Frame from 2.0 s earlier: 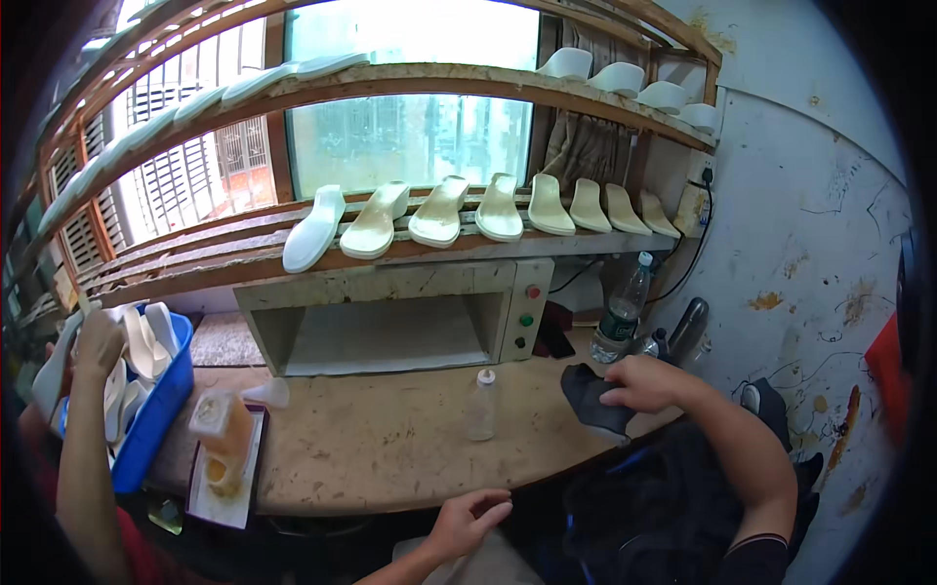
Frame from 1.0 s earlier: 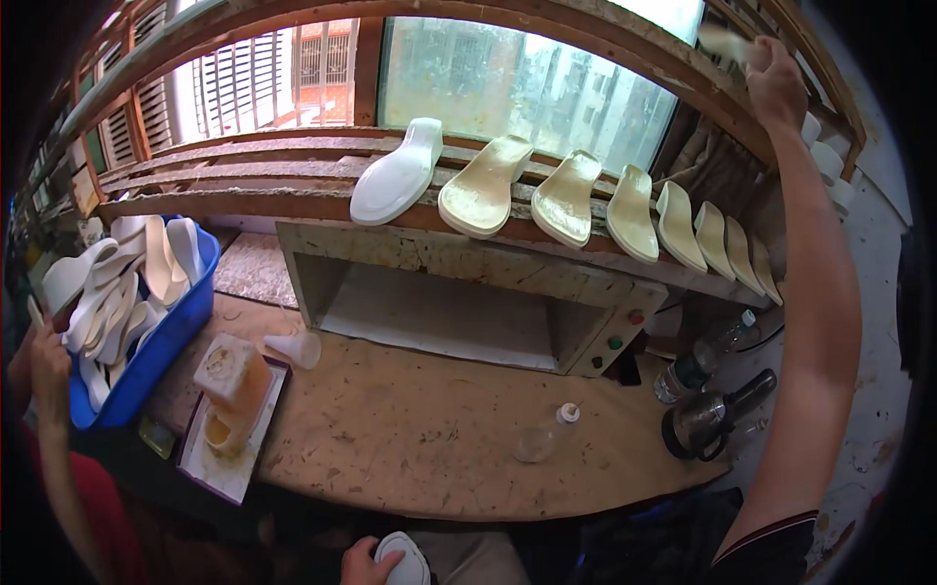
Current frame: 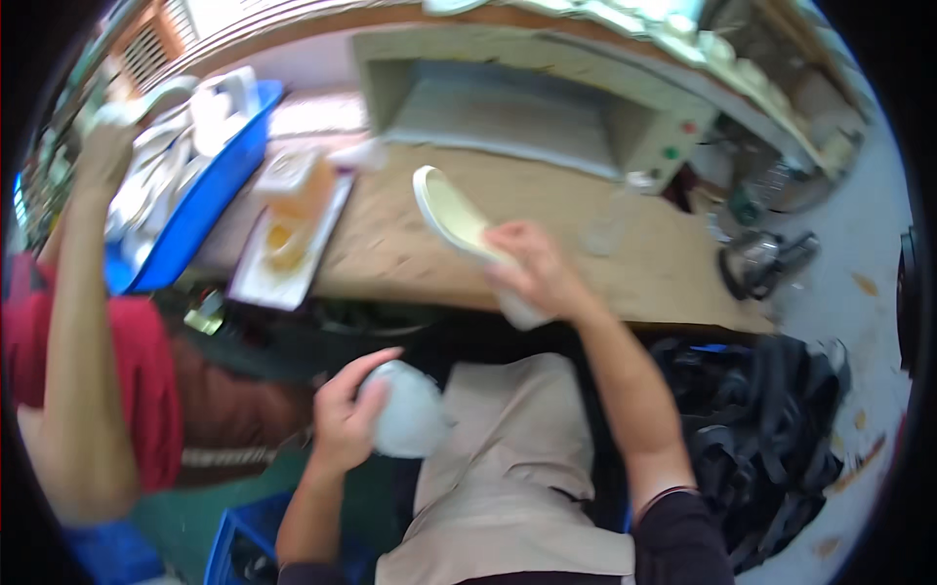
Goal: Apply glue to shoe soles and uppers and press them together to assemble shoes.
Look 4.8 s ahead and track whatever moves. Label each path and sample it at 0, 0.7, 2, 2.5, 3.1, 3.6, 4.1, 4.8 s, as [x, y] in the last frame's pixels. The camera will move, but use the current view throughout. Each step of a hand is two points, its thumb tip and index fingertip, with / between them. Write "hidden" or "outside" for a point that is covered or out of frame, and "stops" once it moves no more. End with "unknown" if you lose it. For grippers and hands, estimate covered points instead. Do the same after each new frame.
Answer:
black shoe upper: [404, 411] [474, 395] [484, 383] [475, 402] [485, 349] [460, 397] [456, 406] [454, 407]
white wedge sole: [476, 241] [519, 411] [475, 411] [464, 423] [517, 372] [491, 401] [484, 396] [475, 392]
left hand: [380, 389]/[391, 359] [449, 360]/[467, 359] [442, 383]/[460, 383] [447, 408]/[464, 395] [428, 419]/[435, 391] [440, 369]/[451, 359] [435, 363]/[452, 356] [431, 360]/[449, 352]
right hand: [492, 272]/[484, 244] [538, 422]/[522, 416] [490, 422]/[491, 419] [484, 440]/[495, 436] [590, 375]/[546, 330] [504, 422]/[487, 389] [490, 410]/[482, 388] [484, 400]/[473, 384]

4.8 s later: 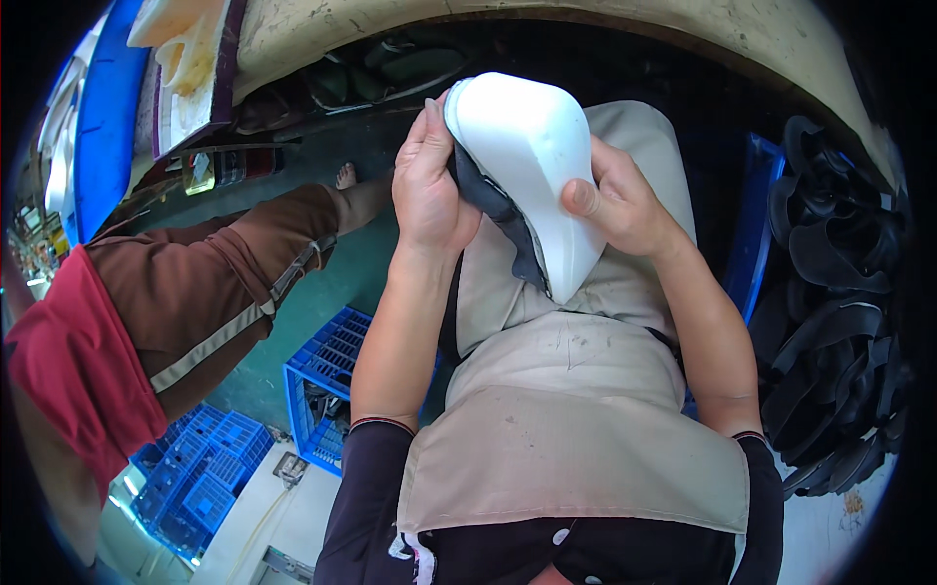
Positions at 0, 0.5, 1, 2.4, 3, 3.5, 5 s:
black shoe upper: [490, 205] [467, 207] [436, 232] [484, 243] [483, 236] [491, 221] [545, 199]
white wedge sole: [533, 175] [521, 174] [514, 193] [526, 197] [526, 207] [541, 192] [485, 173]
left hand: [425, 111]/[466, 89] [418, 116]/[459, 96] [390, 138]/[436, 100] [484, 202]/[499, 197] [503, 254]/[514, 238] [504, 228]/[517, 212] [493, 185]/[492, 161]
right hand: [555, 197]/[527, 151] [539, 223]/[521, 134] [540, 276]/[513, 140] [552, 258]/[515, 180] [538, 277]/[515, 192] [531, 265]/[522, 171] [545, 178]/[529, 147]

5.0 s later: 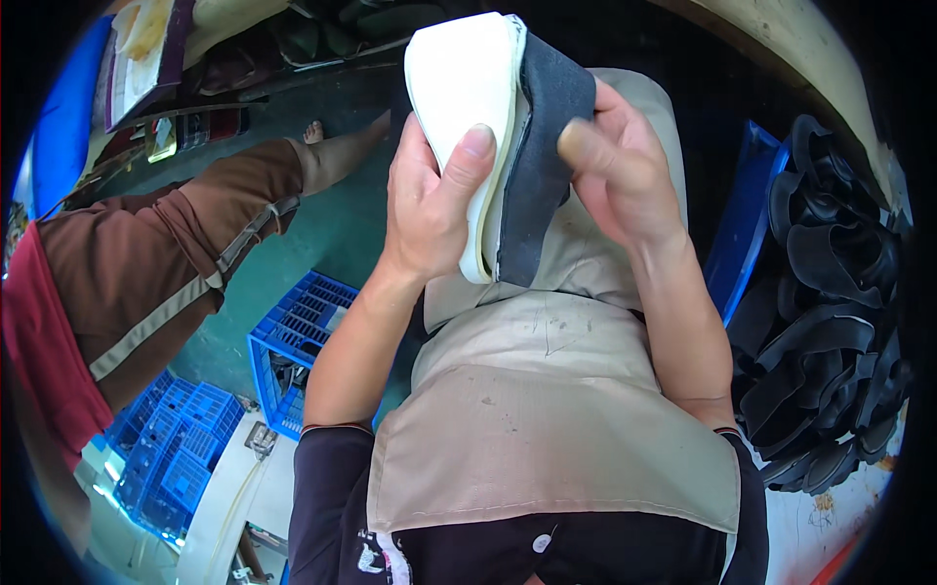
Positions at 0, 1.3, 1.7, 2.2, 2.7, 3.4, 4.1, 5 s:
black shoe upper: [542, 154] [513, 132] [513, 147] [483, 155] [420, 67] [479, 6] [380, 153] [285, 192]
white wedge sole: [464, 117] [437, 103] [448, 117] [420, 134] [276, 56] outside outside [277, 14]
left hand: [475, 131]/[473, 103] [454, 115]/[456, 80] [459, 128]/[456, 117] [423, 123]/[438, 124] [270, 87]/[352, 35] [436, 49]/outside [308, 120]/[345, 49] [224, 154]/[254, 107]
right hand: [547, 126]/[526, 87] [506, 171]/[499, 122] [490, 261]/[508, 134] [459, 264]/[496, 115] [445, 173]/outside unknown

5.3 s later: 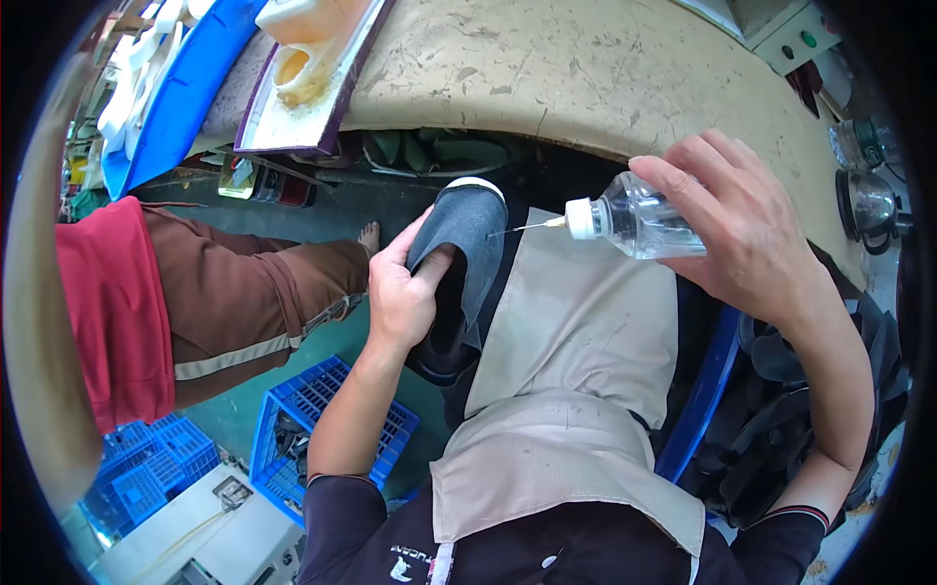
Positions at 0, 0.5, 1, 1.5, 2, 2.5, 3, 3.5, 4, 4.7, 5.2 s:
black shoe upper: [461, 273] [464, 264] [478, 280] [482, 291] [480, 283] [483, 273] [503, 239] [575, 241] [556, 263] [584, 279] [631, 328]
white wedge sole: [477, 184] [466, 196] [479, 217] [489, 233] [494, 229] [497, 216] [522, 134] [560, 164] [556, 200] [585, 217] [635, 293]
clear needle-tip bottle: [647, 218] [654, 226] [655, 234] [645, 224] [656, 224] [658, 213] [758, 127] [749, 98] [749, 98] hidden hidden
left hand: [445, 255]/[441, 218] [443, 270]/[436, 211] [456, 276]/[446, 223] [462, 288]/[457, 238] [469, 286]/[462, 239] [468, 275]/[463, 228] [488, 225]/[469, 157] [564, 237]/[535, 185] [533, 261]/[541, 202] [567, 255]/[578, 225] [615, 307]/[615, 305]
right hand: [671, 233]/[645, 161] [677, 244]/[641, 186] [669, 257]/[626, 201] [662, 251]/[615, 193] [671, 254]/[628, 198] [678, 244]/[639, 180] [772, 132]/[782, 68] [640, 247]/[680, 171] [594, 254]/[585, 199] [603, 255]/[602, 238] [641, 337]/[649, 323]

